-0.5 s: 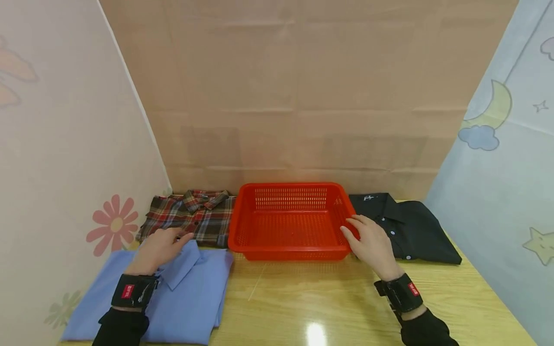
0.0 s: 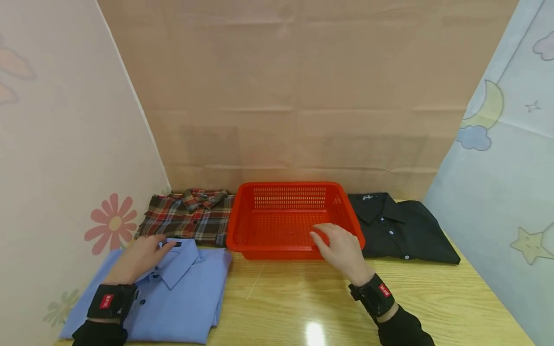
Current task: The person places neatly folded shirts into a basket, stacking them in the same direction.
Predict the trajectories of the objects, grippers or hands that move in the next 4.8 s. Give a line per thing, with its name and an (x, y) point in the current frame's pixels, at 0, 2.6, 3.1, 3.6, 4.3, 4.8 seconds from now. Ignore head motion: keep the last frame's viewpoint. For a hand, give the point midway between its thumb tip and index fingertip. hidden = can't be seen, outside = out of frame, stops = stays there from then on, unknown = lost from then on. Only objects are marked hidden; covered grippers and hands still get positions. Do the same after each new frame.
light blue folded shirt: (156, 292) (162, 291) (160, 289) (159, 285) (165, 261) (179, 248)
left hand: (171, 248) (116, 288) (119, 286) (119, 271) (121, 241) (137, 233)
right hand: (316, 234) (201, 293) (202, 291) (202, 287) (205, 264) (219, 249)

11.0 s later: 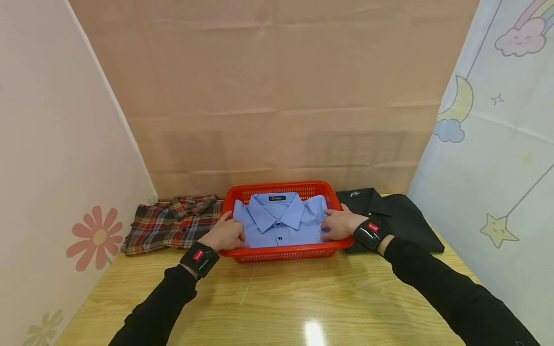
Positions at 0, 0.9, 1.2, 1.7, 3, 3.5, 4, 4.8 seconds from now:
left hand: (248, 251) (250, 229) (248, 226) (237, 223) (188, 236) (179, 244) (179, 246) (172, 243)
right hand: (326, 238) (315, 230) (309, 225) (297, 230) (239, 256) (217, 272) (201, 290) (204, 266)

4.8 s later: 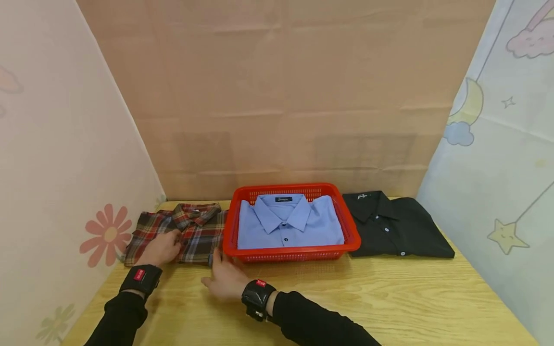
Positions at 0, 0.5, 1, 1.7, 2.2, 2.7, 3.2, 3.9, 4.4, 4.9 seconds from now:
plaid folded shirt: (178, 234) (181, 234) (180, 234) (179, 241) (178, 242) (177, 241) (173, 236) (181, 223) (195, 216) (211, 210)
left hand: (179, 242) (147, 244) (150, 253) (147, 248) (144, 246) (145, 243) (142, 238) (154, 224) (165, 210) (177, 202)
right hand: (210, 266) (216, 251) (219, 247) (213, 250) (214, 250) (207, 245) (199, 240) (209, 221) (230, 212) (251, 205)

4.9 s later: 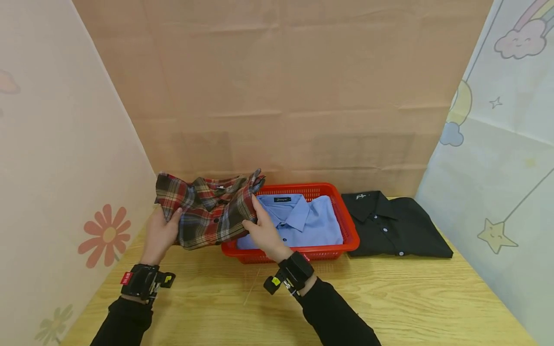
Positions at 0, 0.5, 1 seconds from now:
plaid folded shirt: (209, 211) (227, 205) hidden
left hand: (175, 203) (192, 201) unknown
right hand: (250, 206) (271, 204) unknown

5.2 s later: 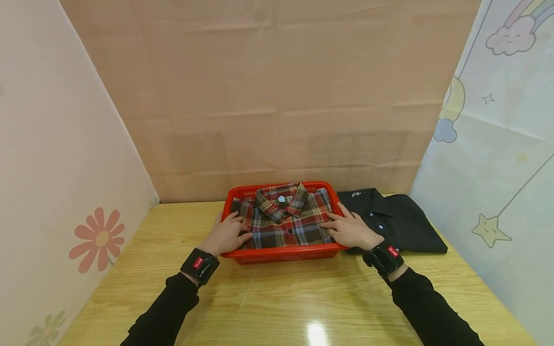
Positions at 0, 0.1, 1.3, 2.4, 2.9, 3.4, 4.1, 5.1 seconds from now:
left hand: (253, 237) (254, 238) (254, 236) (269, 230) (299, 236) (329, 239) (362, 256) (369, 263)
right hand: (329, 230) (329, 231) (330, 232) (343, 221) (350, 216) (362, 213) (390, 216) (437, 234)

